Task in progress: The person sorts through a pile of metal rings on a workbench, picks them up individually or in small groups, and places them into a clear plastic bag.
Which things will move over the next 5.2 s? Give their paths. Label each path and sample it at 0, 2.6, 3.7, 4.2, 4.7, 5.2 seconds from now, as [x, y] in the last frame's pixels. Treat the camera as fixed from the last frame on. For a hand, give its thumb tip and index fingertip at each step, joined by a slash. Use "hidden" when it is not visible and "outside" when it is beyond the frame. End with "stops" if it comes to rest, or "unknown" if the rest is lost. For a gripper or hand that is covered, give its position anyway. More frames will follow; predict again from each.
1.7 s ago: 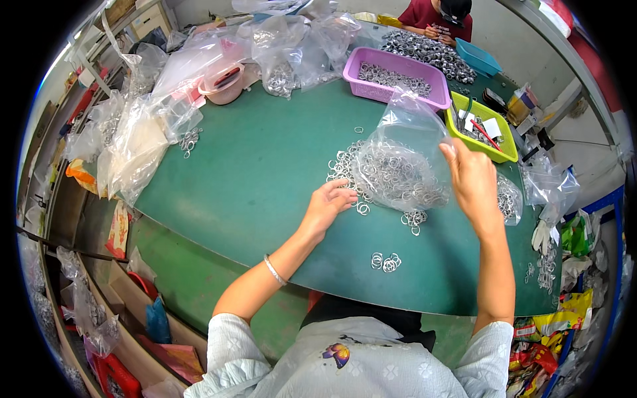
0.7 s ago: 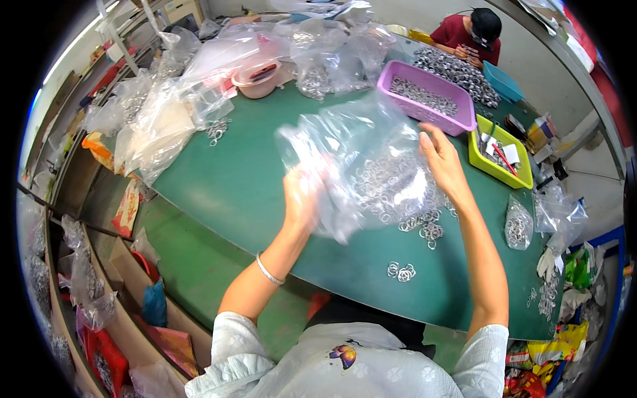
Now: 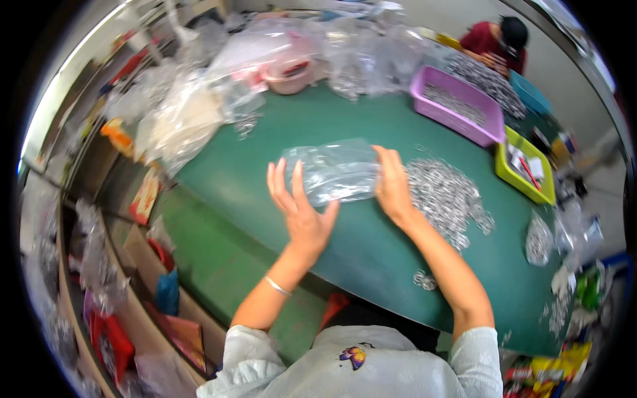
clear plastic bag: [331, 172] hidden [404, 197] [363, 180] [372, 175] [365, 205]
small bunch of metal rings: [429, 283] hidden hidden hidden [429, 283] [454, 276]
left hand: [328, 192]/[298, 161] [494, 187]/[497, 165] [366, 191]/[388, 165] [347, 164]/[355, 144] [363, 199]/[355, 158] [341, 232]/[339, 195]
right hand: [380, 171]/[375, 149] [542, 218]/[536, 212] [378, 258]/[382, 238] [360, 238]/[350, 219] [428, 294]/[434, 277] [455, 280]/[454, 273]

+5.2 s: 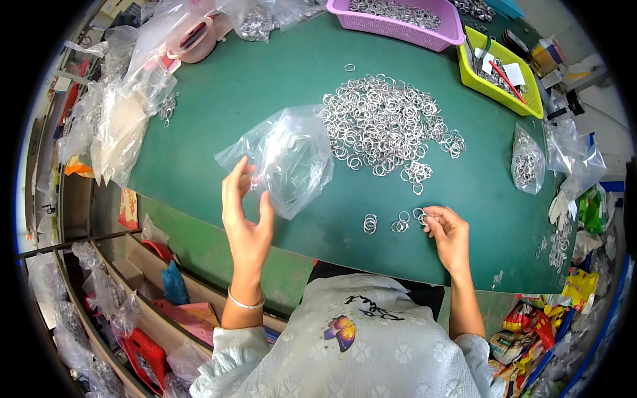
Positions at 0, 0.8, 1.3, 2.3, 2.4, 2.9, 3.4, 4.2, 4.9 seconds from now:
clear plastic bag: [284, 157] [289, 163] [289, 163] [284, 159] [288, 162] [304, 169] [304, 171] [307, 175] [303, 177]
small bunch of metal rings: [422, 215] [436, 212] [447, 211] hidden hidden hidden hidden hidden hidden
small cluster of metal rings: [400, 223] [400, 223] [400, 223] [400, 223] [400, 223] [403, 221] [413, 219] hidden hidden
small stack of metal rings: [370, 224] [370, 224] [370, 224] [370, 224] [370, 224] [370, 224] [370, 224] [370, 224] [396, 218]
left hand: [264, 194]/[246, 158] [288, 221]/[278, 200] [384, 240]/[392, 223] [286, 201]/[259, 178] [285, 201]/[259, 179] [289, 205]/[267, 182] [289, 206]/[267, 183] [293, 208]/[270, 187] [290, 210]/[267, 191]
right hand: [426, 219]/[423, 211] [441, 214]/[438, 209] [447, 215]/[447, 205] [311, 188]/[301, 163] [332, 192]/[318, 170] [419, 223]/[418, 211] [420, 222]/[423, 220] [389, 229]/[388, 206] [399, 216]/[398, 210]

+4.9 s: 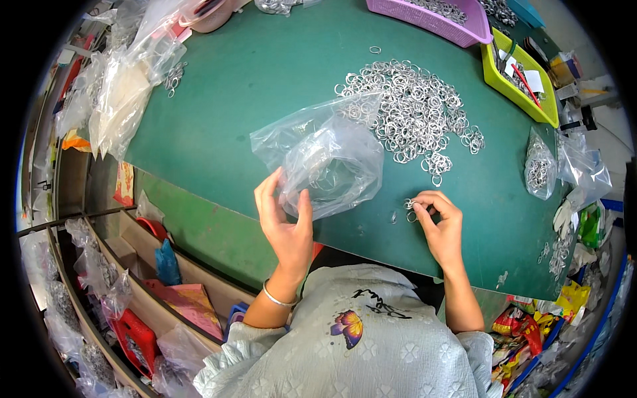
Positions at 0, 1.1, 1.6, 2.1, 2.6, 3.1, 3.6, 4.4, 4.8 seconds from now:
small stack of metal rings: [412, 209] [412, 216] [384, 216] [372, 203] hidden hidden hidden hidden hidden
metal ring: hidden [445, 211] [445, 211] [445, 211] [444, 212] [435, 210] [416, 196] hidden hidden
left hand: [303, 192]/[280, 169] [310, 195]/[277, 173] [311, 197]/[282, 175] [314, 200]/[285, 175] [309, 200]/[282, 178] [304, 199]/[282, 180] [307, 201]/[284, 179] [312, 203]/[288, 181] unknown
right hand: [414, 207]/[414, 200] [408, 225]/[410, 216] [387, 221]/[388, 215] [369, 209]/[366, 194] [448, 212]/[453, 207] [433, 210]/[441, 203] [411, 196]/[414, 193] [457, 182]/[455, 170] [475, 186]/[466, 174]

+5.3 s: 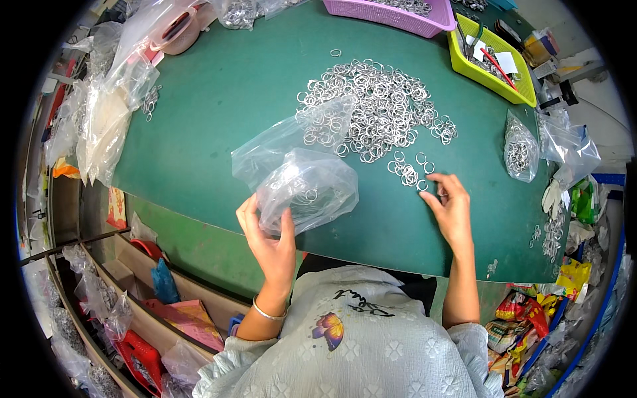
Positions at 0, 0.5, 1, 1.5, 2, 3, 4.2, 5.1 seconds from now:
few metal rings: [423, 185] [327, 194] hidden hidden hidden hidden hidden hidden
metal ring: [429, 167] [429, 167] [427, 171] [420, 157] [414, 161] [412, 160] [405, 163] hidden
right hand: [424, 193]/[431, 178] [349, 204]/[344, 196] [434, 166]/[440, 164] [423, 157]/[426, 153] [415, 162]/[416, 159] [416, 163]/[415, 157] [409, 163]/[411, 156] [319, 207]/[322, 197]

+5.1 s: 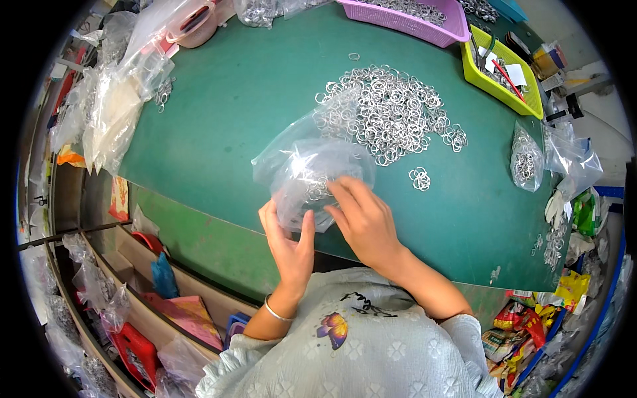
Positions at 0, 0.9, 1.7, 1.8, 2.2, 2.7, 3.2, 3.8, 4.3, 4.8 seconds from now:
small bunch of metal rings: [420, 179] [441, 180] [323, 189] [320, 190] hidden hidden hidden hidden hidden hidden
metal ring: hidden hidden hidden hidden hidden [428, 189] [428, 189] [429, 191] [417, 208] hidden
right hand: [333, 207]/[337, 197] [442, 178]/[441, 173] [336, 198]/[333, 182] [338, 203]/[334, 187] [431, 190]/[436, 181] [434, 189]/[436, 182] [362, 209]/[365, 202] [427, 195]/[431, 191] [412, 213]/[415, 204] [399, 195]/[409, 181]

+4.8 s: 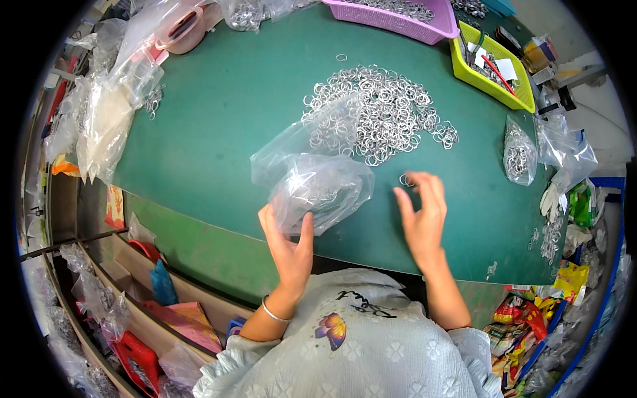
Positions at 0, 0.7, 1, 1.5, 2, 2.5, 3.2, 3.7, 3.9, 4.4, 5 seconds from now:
pair of metal rings: [406, 180] [320, 196] hidden hidden hidden hidden hidden hidden hidden hidden hidden
pair of metal rings: hidden hidden hidden [410, 179] [410, 179] [409, 179] [321, 202] hidden hidden hidden hidden
small tangle of metal rings: [445, 134] [445, 134] [445, 134] [432, 195] [429, 198] [430, 196] [430, 196] [429, 197] [445, 186] [454, 184] [445, 183]
right hand: [393, 194]/[402, 180] [340, 219]/[331, 207] [441, 134]/[451, 117] [438, 184]/[434, 177] [420, 206]/[413, 196] [397, 195]/[406, 181] [335, 219]/[333, 205] [429, 200]/[436, 187] [442, 191]/[444, 185] [453, 188]/[447, 186] [440, 187]/[445, 175]

